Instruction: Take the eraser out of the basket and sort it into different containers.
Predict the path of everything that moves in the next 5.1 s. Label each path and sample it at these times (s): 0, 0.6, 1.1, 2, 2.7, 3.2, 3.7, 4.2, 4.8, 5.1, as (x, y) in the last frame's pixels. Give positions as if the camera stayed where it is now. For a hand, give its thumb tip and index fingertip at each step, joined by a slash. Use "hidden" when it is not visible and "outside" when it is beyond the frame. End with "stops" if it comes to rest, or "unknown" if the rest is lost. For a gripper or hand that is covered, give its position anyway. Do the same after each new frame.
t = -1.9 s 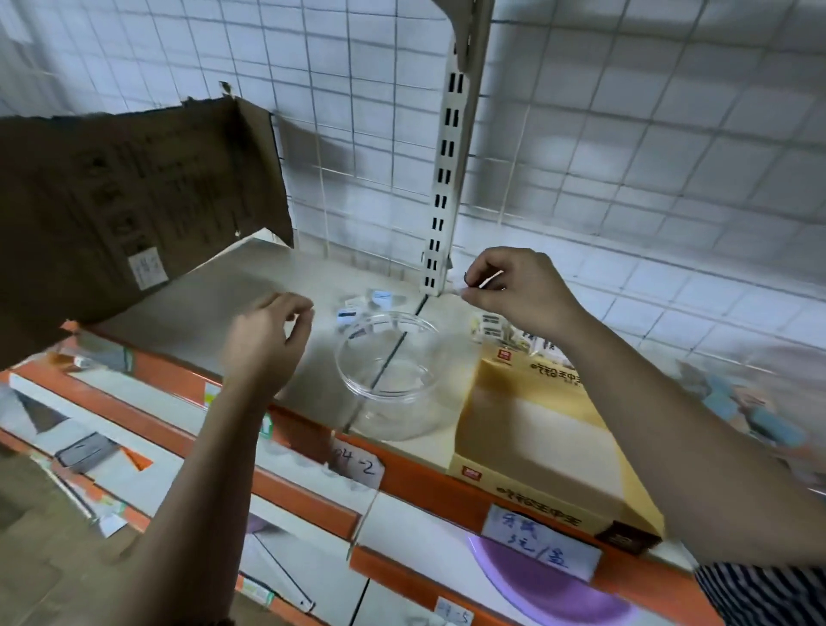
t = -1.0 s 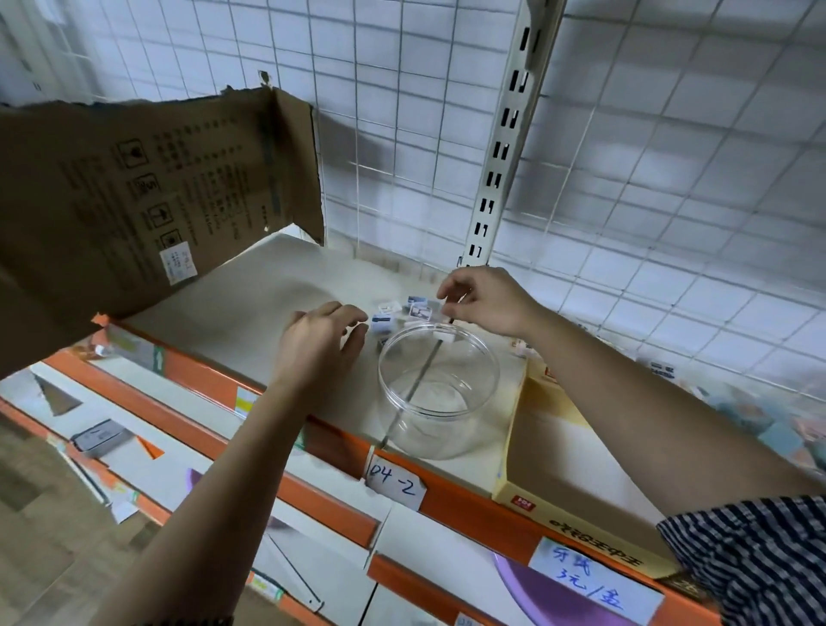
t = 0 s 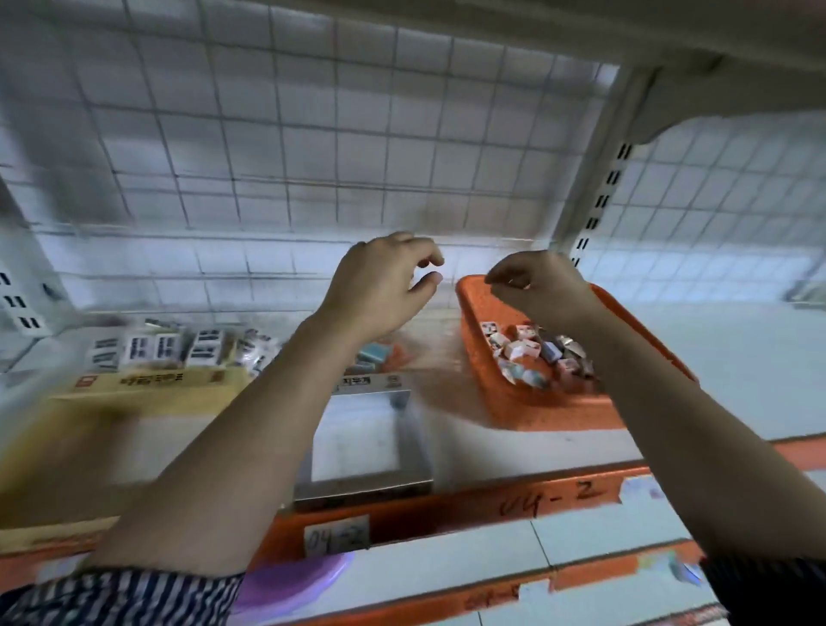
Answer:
small white eraser with dark label: hidden hidden (587, 302) (603, 309) (458, 295) (182, 327) (16, 316) outside hidden hidden
small pink and white eraser: hidden hidden hidden (562, 320) (319, 317) outside outside outside outside hidden
left hand: (437, 272)/(438, 262) (486, 292)/(488, 288) (536, 306)/(542, 296) (552, 339)/(548, 330) (332, 325)/(323, 322) outside outside outside outside outside
right hand: (497, 288)/(487, 282) (520, 349)/(506, 337) (583, 317)/(594, 306) (594, 316)/(599, 302) (436, 306)/(438, 283) (182, 340)/(168, 316) (4, 332)/outside outside outside (54, 294)/(50, 287)

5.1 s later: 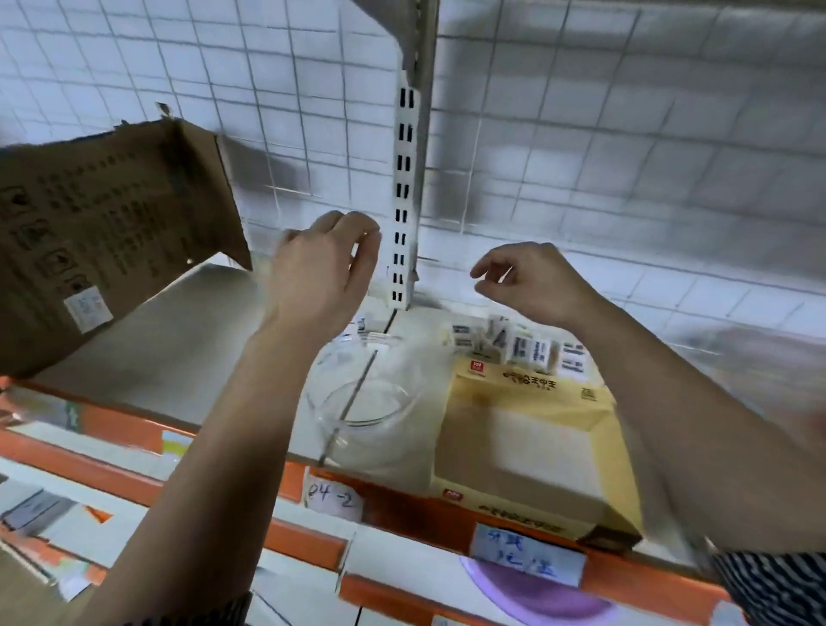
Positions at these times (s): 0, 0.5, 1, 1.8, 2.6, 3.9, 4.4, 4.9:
small white eraser: hidden hidden hidden hidden outside (725, 321) (444, 290) (381, 306)
small white and purple eraser: hidden hidden hidden hidden hidden (639, 290) (314, 305) (338, 328)
left hand: (368, 232)/(373, 236) outside outside outside outside (638, 300)/(618, 304) (321, 311)/(303, 316) (272, 319)/(273, 324)
right hand: (477, 287)/(472, 281) outside outside outside outside (715, 325)/(743, 328) (442, 303)/(449, 297) (384, 313)/(390, 307)

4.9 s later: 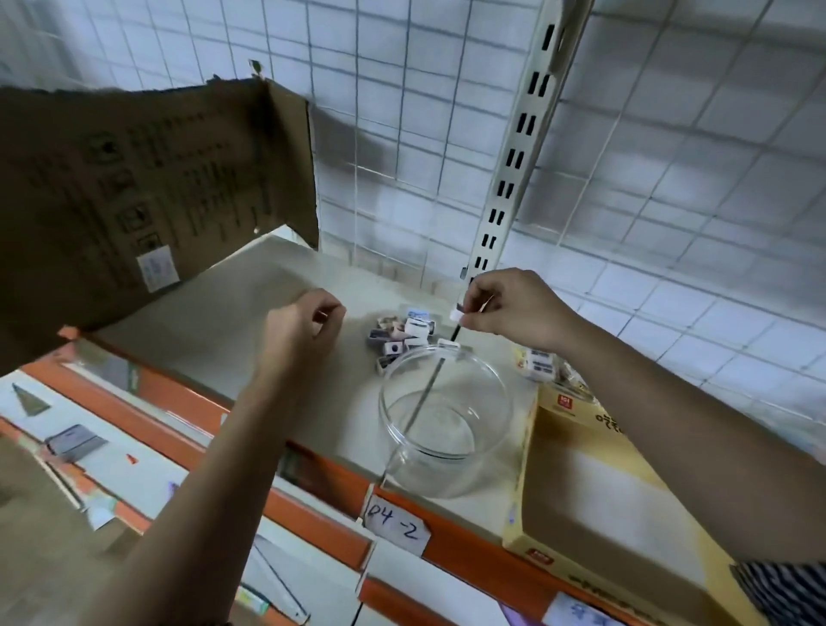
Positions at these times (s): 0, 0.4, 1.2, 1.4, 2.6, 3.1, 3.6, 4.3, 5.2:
small white eraser: (457, 314) (412, 318) hidden hidden hidden hidden hidden hidden hidden
left hand: (337, 310)/(336, 315) (335, 303)/(333, 312) (793, 301)/(768, 286) outside outside outside outside outside outside
right hand: (460, 323)/(467, 316) (415, 325)/(421, 320) outside outside outside outside outside outside outside

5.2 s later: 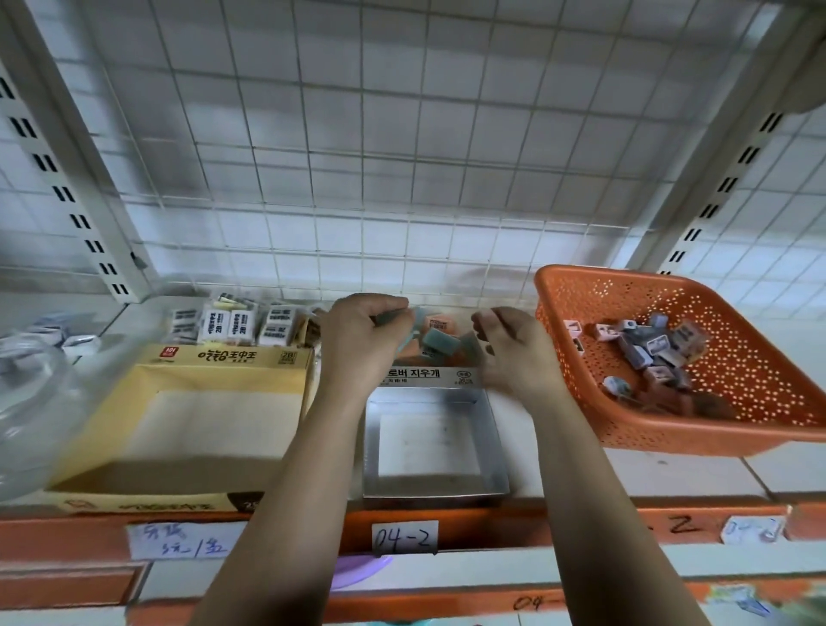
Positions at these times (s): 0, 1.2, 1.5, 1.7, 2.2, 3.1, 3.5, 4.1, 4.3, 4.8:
small white and grey eraser: hidden hidden hidden hidden (681, 322) (709, 311) (570, 241) (119, 271) (78, 278) (37, 293)
small white eraser with dark print: (578, 347) (578, 347) (578, 347) (578, 347) (578, 347) (625, 314) (480, 246) outside outside outside
left hand: (410, 310)/(409, 299) (602, 284)/(599, 283) (645, 295)/(645, 294) (641, 309)/(640, 306) (624, 316)/(628, 310) (641, 330)/(629, 312) (502, 265)/(491, 246) outside outside outside
right hand: (484, 310)/(475, 320) (676, 328)/(663, 319) (670, 347)/(649, 333) (661, 346)/(648, 330) (672, 331)/(669, 312) (698, 312)/(698, 300) (560, 251)/(558, 226) (115, 273)/(131, 268) (77, 276)/(89, 274) (35, 301)/(56, 294)

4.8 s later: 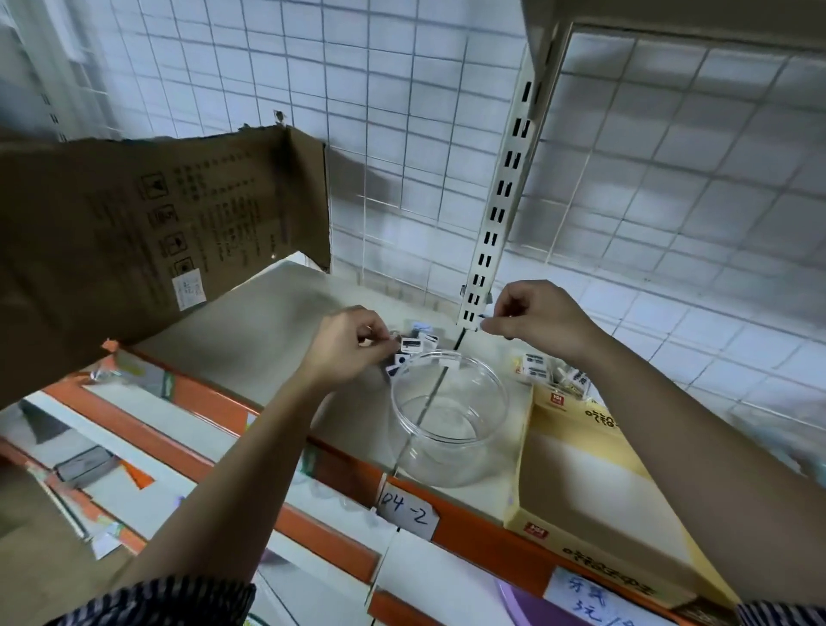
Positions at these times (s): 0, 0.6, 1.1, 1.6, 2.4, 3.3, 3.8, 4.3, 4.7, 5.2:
small white and grey eraser: (484, 320) (407, 333) hidden hidden hidden hidden hidden hidden hidden hidden
salmon pink eraser: outside outside outside outside outside outside outside outside outside (755, 435)
left hand: (394, 346)/(385, 345) (344, 319)/(341, 335) (389, 268)/(397, 270) (822, 355)/(803, 345) outside outside outside outside outside (795, 413)/(759, 425)
right hand: (480, 326)/(498, 325) (412, 340)/(413, 329) (507, 304)/(506, 301) outside outside outside outside outside outside outside

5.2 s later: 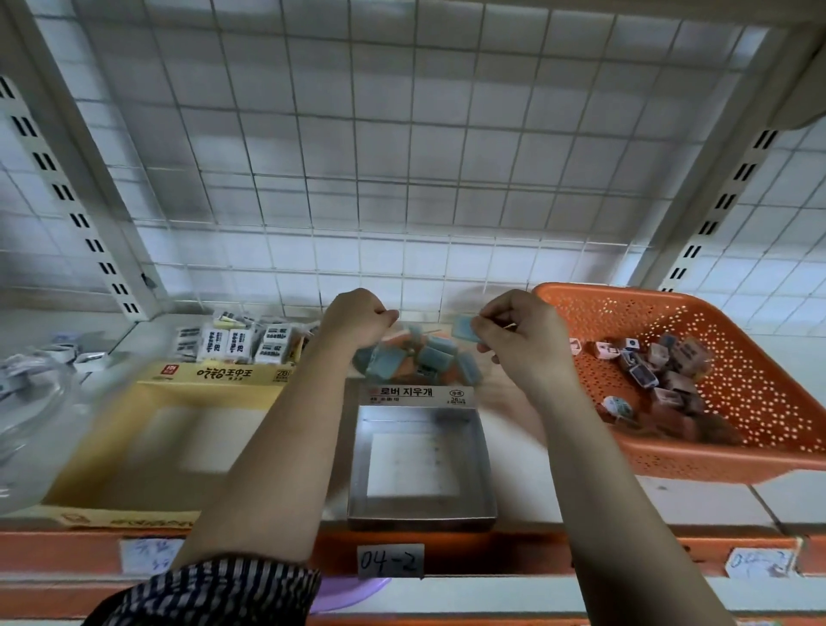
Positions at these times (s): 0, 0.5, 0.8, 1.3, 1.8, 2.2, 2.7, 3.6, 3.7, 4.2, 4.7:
plain teal eraser: (466, 328) (409, 342) (442, 345) hidden hidden hidden hidden hidden hidden hidden hidden
small light blue eraser: hidden hidden hidden hidden (636, 373) (637, 349) (671, 324) (413, 269) (334, 272) (97, 311) (17, 332)
small pink printed eraser: (573, 346) (573, 346) (573, 346) (573, 346) (573, 346) (573, 346) (573, 357) (306, 249) (193, 239) outside outside
left hand: (396, 309)/(385, 327) (361, 296)/(361, 306) (419, 273)/(426, 279) (614, 309)/(616, 307) (625, 300)/(626, 300) (594, 308)/(608, 307) (574, 358)/(572, 337) (323, 258)/(298, 259) (213, 248)/(184, 251) outside outside
right hand: (478, 322)/(482, 319) (409, 324)/(419, 328) (484, 281)/(482, 285) (652, 347)/(648, 340) (635, 373)/(630, 359) (647, 352)/(640, 342) (679, 315)/(670, 312) (408, 269)/(429, 271) (329, 273)/(354, 274) (93, 316)/(117, 311) (21, 336)/(36, 327)

